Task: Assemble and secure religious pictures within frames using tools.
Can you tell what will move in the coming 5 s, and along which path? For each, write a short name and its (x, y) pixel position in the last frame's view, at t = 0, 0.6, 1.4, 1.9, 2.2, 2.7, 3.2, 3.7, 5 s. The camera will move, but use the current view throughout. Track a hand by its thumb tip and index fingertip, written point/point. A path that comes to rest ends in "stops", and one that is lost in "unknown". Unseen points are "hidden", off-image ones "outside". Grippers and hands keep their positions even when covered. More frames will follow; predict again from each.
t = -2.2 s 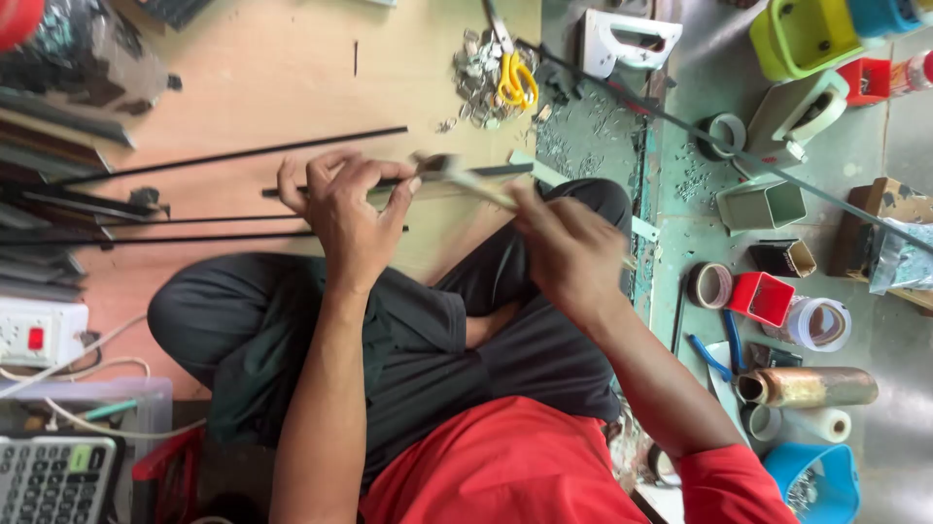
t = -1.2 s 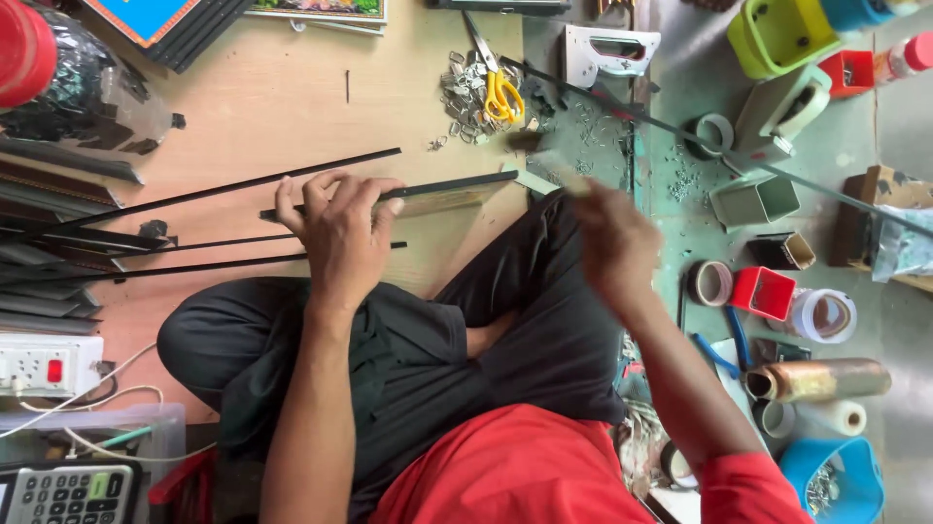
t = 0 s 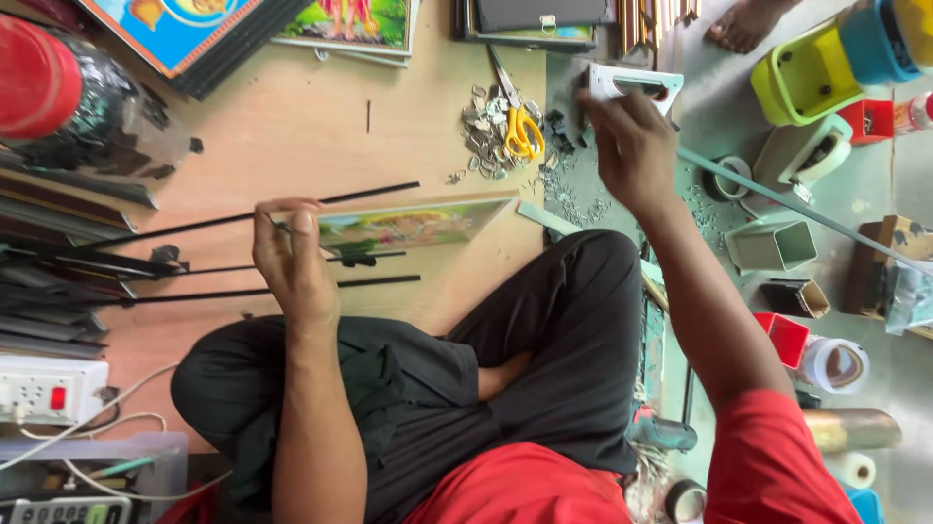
religious picture board: (401, 227) (407, 237) (359, 261) (397, 246) (400, 254) (393, 259) (389, 259) (379, 253) (370, 257)
yellow-handled scissors: (518, 114) (518, 114) (518, 114) (518, 114) (518, 114) (518, 114) (518, 114) (522, 141) (549, 218)
long black edging strip: (758, 189) (754, 213) (642, 209) (696, 212) (716, 211) (695, 208) (682, 214) (656, 204) (733, 196)
left hand: (305, 214)/(307, 211) (311, 221)/(309, 213) (294, 219)/(306, 192) (300, 222)/(268, 175) (474, 226)/(516, 202) (515, 230)/(528, 214) (510, 235)/(518, 220) (505, 227)/(507, 216) (495, 228)/(507, 213)
right hand: (597, 116)/(583, 98) (549, 217)/(539, 194) (328, 239)/(303, 215) (512, 218)/(490, 201) (511, 220)/(491, 208) (634, 304)/(641, 295) (538, 164)/(540, 159) (516, 173)/(532, 168) (539, 261)/(554, 256)

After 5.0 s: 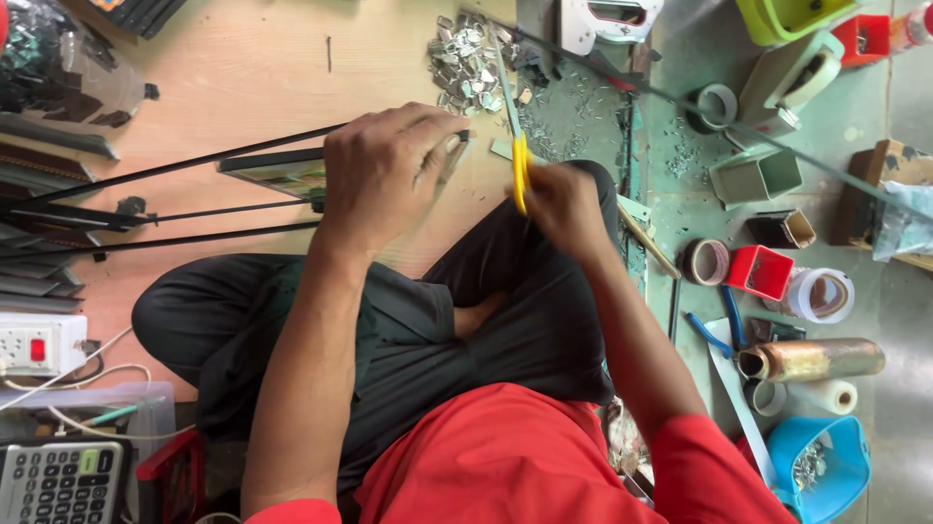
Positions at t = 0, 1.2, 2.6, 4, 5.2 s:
wooden-handled hammer: (646, 240) (646, 240) (646, 240) (646, 240) (445, 167)
religious picture board: (321, 169) (347, 169) (349, 180) (379, 167) (331, 176)
yellow-handled scissors: (519, 146) (480, 78) stops
left hand: (451, 139)/(462, 121) (418, 141)/(453, 114) (346, 168)/(332, 152) (369, 167)/(357, 153) (347, 165)/(335, 148)
right hand: (512, 193)/(528, 189) (549, 127)/(550, 121) (364, 143)/(366, 130) (640, 201)/(655, 174) (511, 189)/(473, 152)

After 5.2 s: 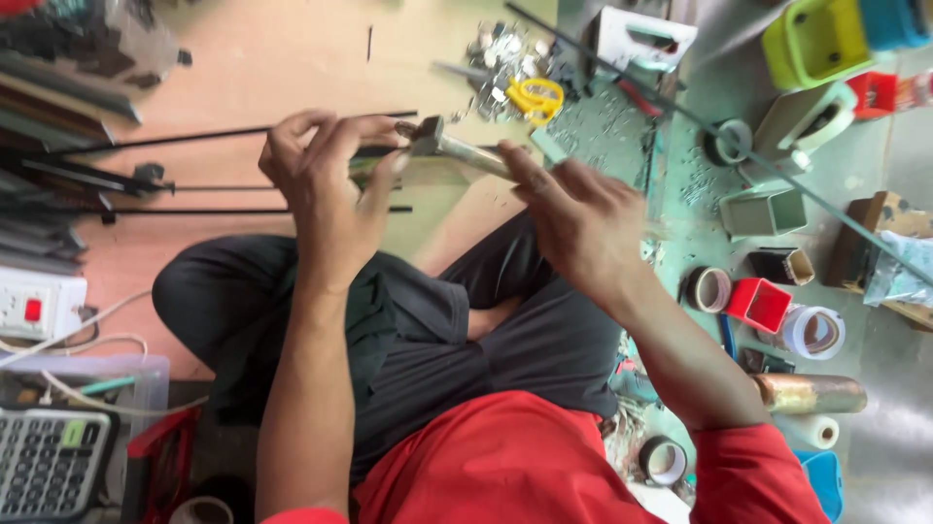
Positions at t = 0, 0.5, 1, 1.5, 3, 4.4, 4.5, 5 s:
wooden-handled hammer: (503, 167) (505, 173) (502, 255) (470, 266) stops
religious picture board: (386, 163) (404, 160) (382, 150) (382, 104) (371, 137) (413, 139) (404, 139) (414, 130)
long black edging strip: (736, 148) (736, 148) (736, 148) (729, 118) (626, 100) (683, 114) (693, 115) (720, 96)
left hand: (403, 154)/(395, 136) (394, 148)/(393, 137) (506, 157)/(496, 107) (261, 106)/(247, 89) (296, 88)/(279, 63) (454, 101)/(475, 65) (517, 106)/(552, 81) (540, 117)/(554, 104)
right hand: (561, 196)/(536, 155) (539, 187)/(535, 142) (472, 255)/(465, 241) (547, 41)/(557, 18) (403, 117)/(385, 98) (516, 124)/(512, 107) (519, 123)/(518, 107) (549, 95)/(544, 84)

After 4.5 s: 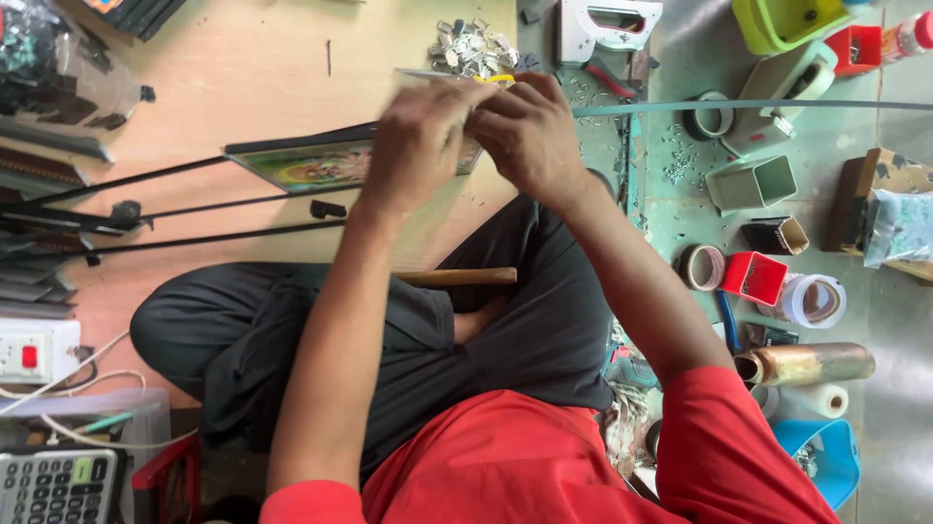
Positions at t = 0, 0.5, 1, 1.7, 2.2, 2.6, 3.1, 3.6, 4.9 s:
yellow-handled scissors: (481, 80) (481, 80) (494, 99) (519, 223) (545, 147) (558, 63) (546, 71) stops
long black edging strip: (627, 108) (636, 97) (646, 99) (661, 95) (734, 138) stops
left hand: (460, 112)/(490, 83) (488, 119)/(499, 104) (494, 115)/(492, 104) (489, 101)/(485, 101) (486, 95)/(495, 91) (442, 103)/(476, 67) (432, 100)/(457, 53) (432, 103)/(455, 52) (345, 141)/(342, 132)
right hand: (466, 129)/(461, 113) (510, 88)/(503, 77) (504, 134)/(510, 117) (518, 257)/(500, 234) (534, 182)/(531, 164) (567, 106)/(573, 79) (537, 138)/(543, 129) (547, 128)/(550, 123) (407, 91)/(417, 88)

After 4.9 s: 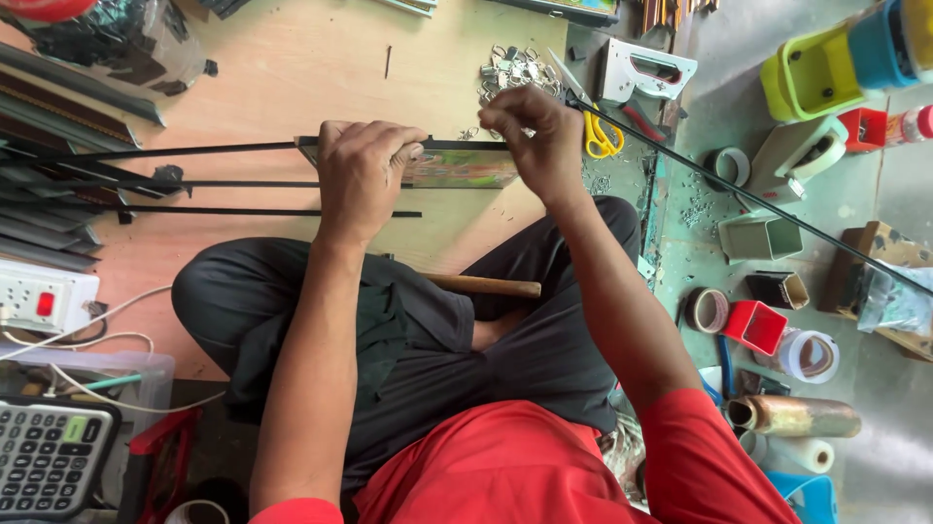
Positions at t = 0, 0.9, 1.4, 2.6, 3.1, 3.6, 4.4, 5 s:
wooden-handled hammer: (472, 284) (472, 284) (472, 284) (543, 179) (529, 178) (520, 267) stops
religious picture board: (423, 163) (429, 163) (442, 159) (449, 162) (447, 160) (460, 167) (442, 162) (458, 165)
long black edging strip: (758, 201) (758, 201) (758, 201) (758, 201) (758, 201) (758, 201) (775, 195) (811, 140)
left hand: (422, 145)/(421, 136) (439, 147)/(436, 141) (449, 148)/(439, 143) (452, 146)/(443, 145) (426, 149)/(428, 139) (453, 156)/(436, 146) (351, 135)/(351, 138) (350, 125)/(363, 131)
right hand: (486, 108)/(495, 107) (450, 147)/(451, 135) (471, 177)/(453, 149) (569, 210)/(558, 169) (557, 216)/(545, 172) (540, 277)/(523, 246) (626, 110)/(634, 105) (610, 149)/(611, 129)

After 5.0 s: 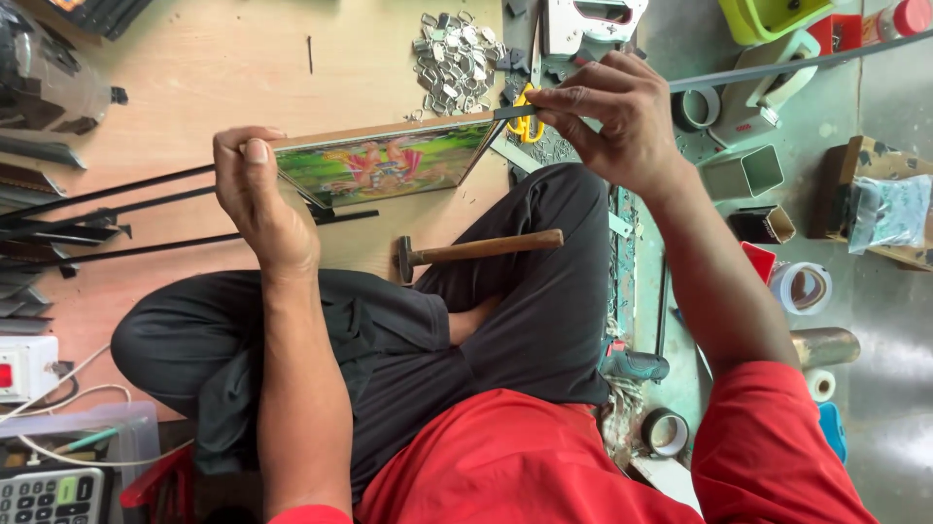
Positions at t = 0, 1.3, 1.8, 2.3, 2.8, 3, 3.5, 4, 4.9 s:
religious picture board: (383, 163) (349, 171) (316, 186) (330, 169) (323, 172) (318, 171) (319, 179) (331, 169) (352, 161)
yellow-handled scissors: (532, 90) (532, 90) (532, 90) (530, 89) (582, 85) (576, 189) (492, 189) (569, 70) (557, 86)
long black edging strip: (736, 76) (648, 98) (627, 87) (626, 82) (626, 85) (622, 64) (646, 89) (703, 83) (809, 70)
left hand: (252, 143)/(271, 146) (227, 141)/(234, 137) (421, 116)/(450, 85) (454, 123)/(462, 103) (449, 120)/(449, 110) (452, 111)/(454, 98) (447, 110)/(445, 111) (453, 132)/(447, 117) (338, 165)/(320, 142)
right hand: (538, 118)/(534, 97) (451, 116)/(424, 104) (455, 150)/(442, 127) (510, 114)/(531, 101) (575, 100)/(553, 104) (571, 228)/(550, 221) (489, 243)/(475, 199) (569, 105)/(581, 83) (554, 121)/(561, 108)

